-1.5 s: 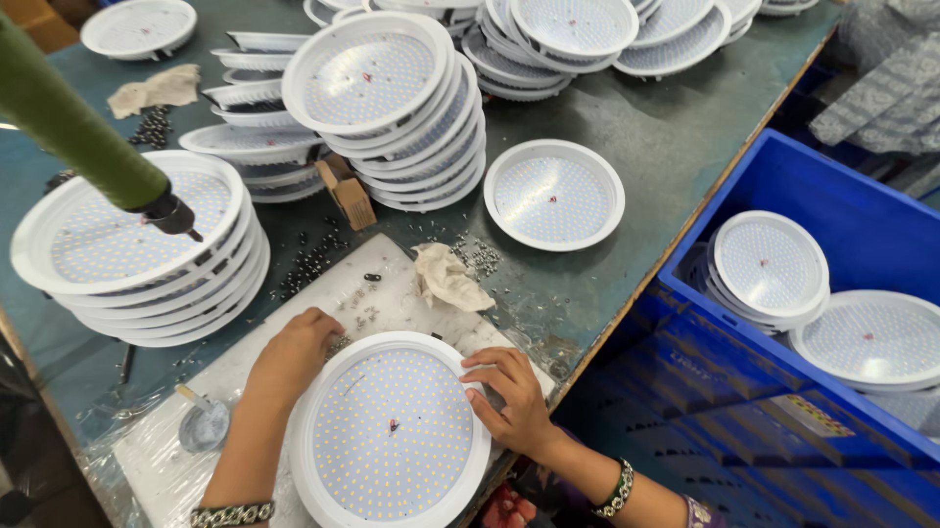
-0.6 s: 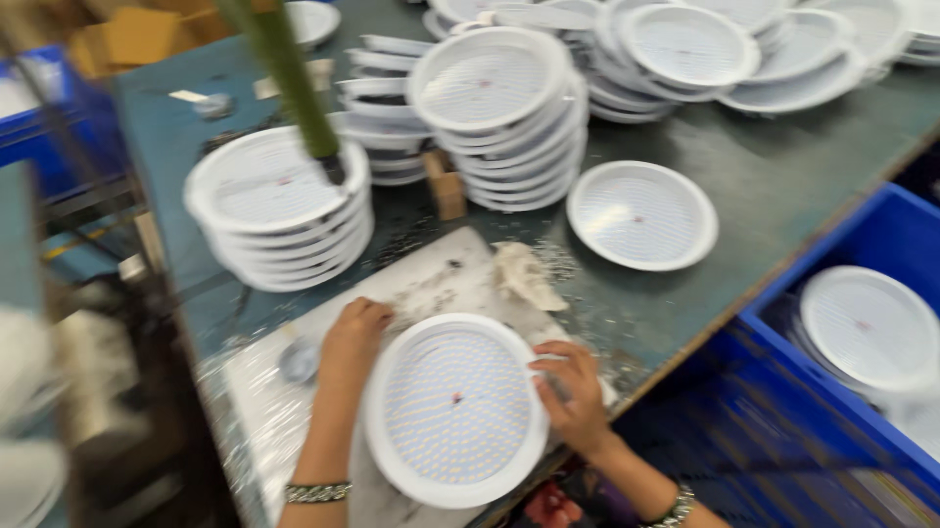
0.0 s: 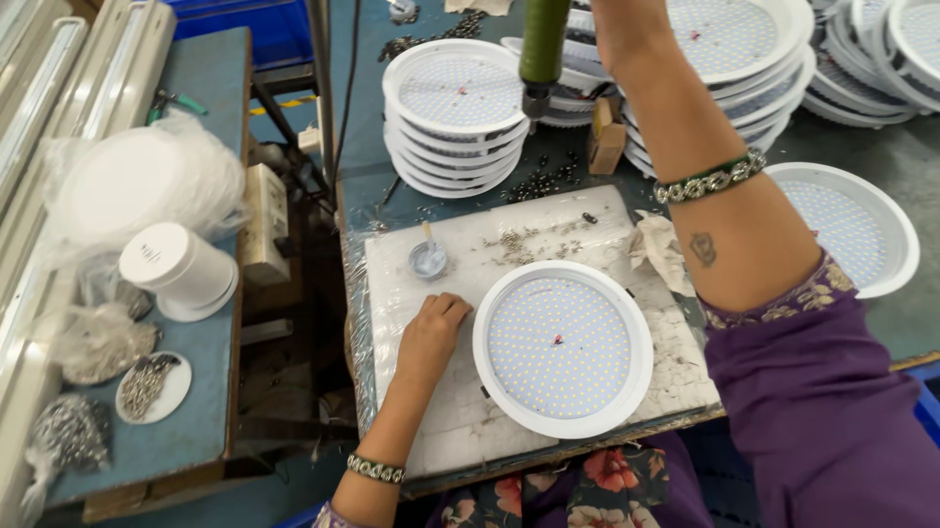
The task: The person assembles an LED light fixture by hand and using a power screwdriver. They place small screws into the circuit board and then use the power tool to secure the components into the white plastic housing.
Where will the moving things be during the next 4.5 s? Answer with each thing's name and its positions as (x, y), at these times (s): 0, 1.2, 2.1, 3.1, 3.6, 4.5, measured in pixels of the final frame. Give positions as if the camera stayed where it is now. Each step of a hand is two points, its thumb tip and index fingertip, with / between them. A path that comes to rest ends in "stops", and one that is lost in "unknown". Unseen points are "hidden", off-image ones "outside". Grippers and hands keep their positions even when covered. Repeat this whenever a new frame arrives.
green power screwdriver: (545, 32) (698, 256) (672, 278) (660, 284) (654, 290) (664, 292)
small metal screw: hidden (516, 341) (561, 375) (569, 348) (563, 344) (561, 346)
left hand: (460, 320)/(468, 312) (506, 341)/(514, 328) (564, 383)/(556, 374) (567, 353)/(565, 348) (562, 354)/(559, 346) (562, 362)/(559, 349)
right hand: outside (646, 292)/(638, 265) (624, 321)/(611, 284) (600, 310)/(606, 282) (606, 313)/(609, 285) (615, 316)/(615, 285)

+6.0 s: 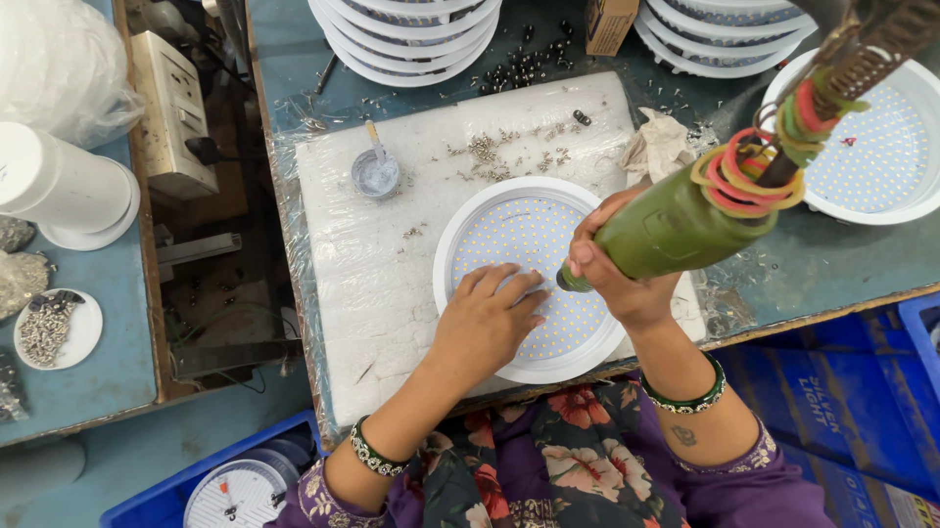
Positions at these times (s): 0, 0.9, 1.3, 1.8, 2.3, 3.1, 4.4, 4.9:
green power screwdriver: (671, 226) (663, 232) (667, 234) (663, 218) (754, 227) (800, 255) (748, 270) (731, 267)
small metal screw: hidden hidden hidden hidden hidden (575, 312) (599, 292) (594, 293)
left hand: (536, 321)/(543, 294) (524, 318)/(546, 298) (522, 321)/(546, 299) (520, 324)/(545, 300) (413, 244)/(405, 232) (563, 308)/(568, 302) (584, 302)/(598, 263) (582, 302)/(596, 265)
right hand: (577, 243)/(602, 218) (577, 242)/(596, 228) (578, 244)/(601, 225) (580, 242)/(600, 221) (645, 257)/(670, 238) (661, 278)/(687, 246) (652, 270)/(678, 244) (637, 267)/(663, 244)

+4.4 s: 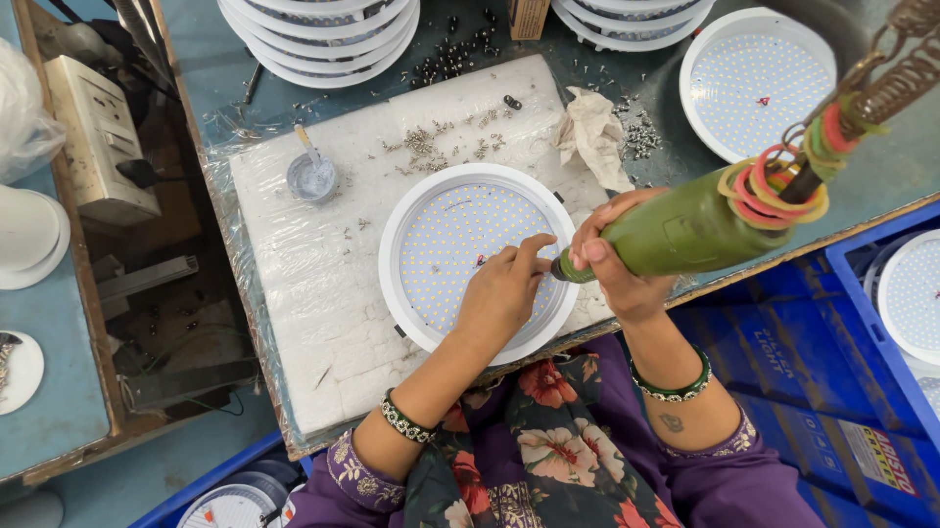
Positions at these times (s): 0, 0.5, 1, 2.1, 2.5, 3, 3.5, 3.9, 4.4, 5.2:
green power screwdriver: (679, 232) (668, 231) (656, 219) (670, 222) (670, 218) (661, 230) (672, 198) (731, 163) (735, 84) (702, 22)
left hand: (540, 279)/(548, 239) (538, 279)/(546, 241) (539, 283)/(545, 248) (531, 307)/(535, 269) (530, 306)/(536, 268) (531, 310)/(538, 272) (531, 309)/(535, 272) (530, 313)/(533, 262) (412, 281)/(382, 241) (413, 243)/(406, 230)
right hand: (589, 241)/(613, 213) (576, 240)/(600, 214) (571, 234)/(594, 210) (572, 232)/(595, 211) (573, 232)/(596, 211) (570, 240)/(590, 219) (579, 226)/(601, 203) (611, 210)/(630, 191) (585, 127)/(626, 79) (597, 80)/outside

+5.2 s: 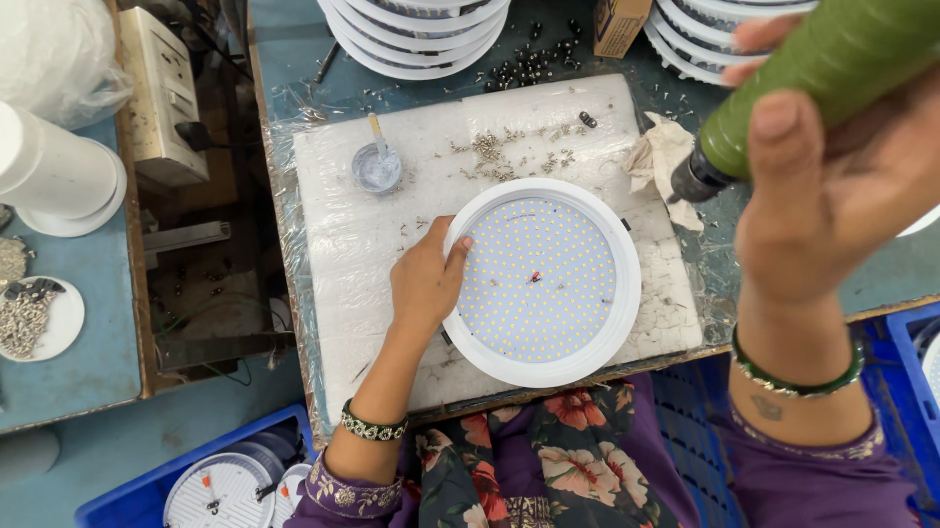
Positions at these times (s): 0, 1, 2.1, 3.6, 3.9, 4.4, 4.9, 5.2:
round white LED light fixture: (539, 282) (542, 284) (542, 261) (553, 285) (553, 294) (538, 302) (537, 301) (550, 295)
green power screwdriver: (830, 62) hidden hidden hidden (520, 10) stops
left hand: (466, 239)/(459, 224) (500, 247)/(466, 239) (470, 210)/(472, 218) (455, 222)/(467, 228) (466, 232)/(466, 236) (576, 303)/(571, 275) (614, 297)/(615, 287) (605, 330)/(624, 280)
right hand: (774, 123)/(837, 35) (559, 335)/(573, 250) (669, 310)/(642, 288) (699, 326)/(643, 283) (660, 330)/(627, 298) (638, 320)/(614, 311) stops

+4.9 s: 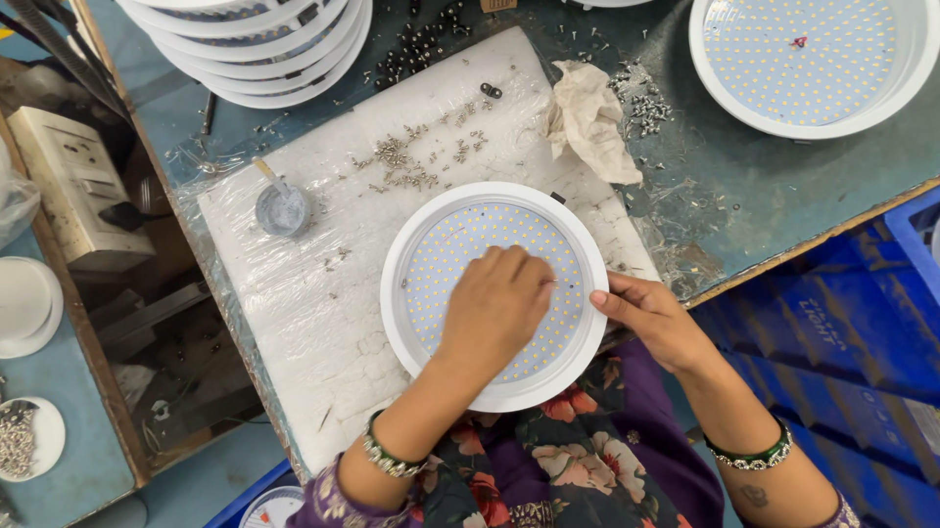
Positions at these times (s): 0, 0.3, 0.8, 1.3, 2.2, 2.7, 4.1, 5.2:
left hand: (549, 292)/(546, 283) (545, 332)/(552, 273) (566, 319)/(562, 253) (566, 316)/(557, 250) (563, 319)/(554, 252) unknown
right hand: (595, 297)/(574, 282) (596, 298)/(574, 282) (597, 304)/(575, 283) (597, 306)/(578, 287) (597, 309)/(578, 289) (598, 310)/(579, 291) (605, 315)/(582, 298) (621, 320)/(605, 302)

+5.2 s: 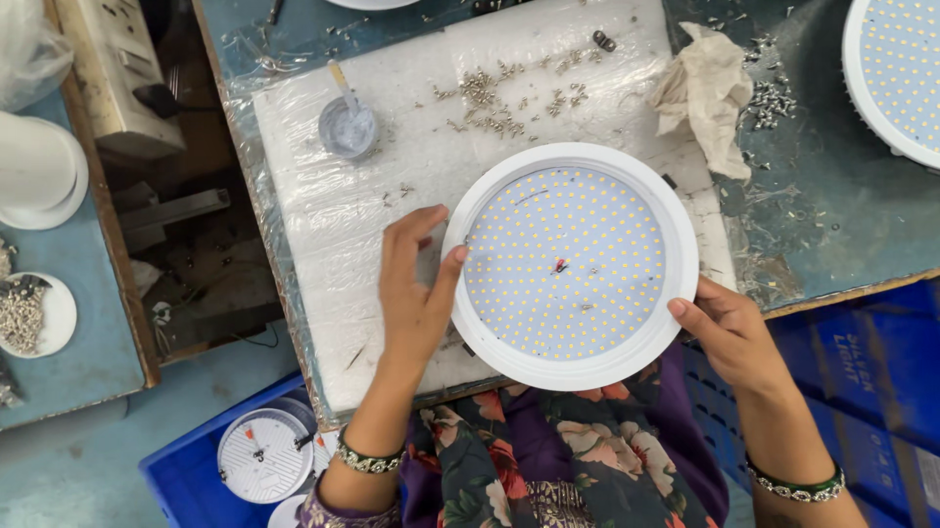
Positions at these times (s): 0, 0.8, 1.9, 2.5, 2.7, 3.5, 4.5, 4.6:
left hand: (470, 252)/(449, 213) (470, 253)/(454, 209) (479, 255)/(456, 206) (483, 248)/(458, 217) stops
right hand: (677, 302)/(660, 280) (577, 338)/(572, 209) (577, 339)/(596, 222) (630, 325)/(619, 283) (628, 325)/(616, 284) (634, 314)/(613, 289) (629, 317)/(609, 237) (628, 315)/(609, 237)

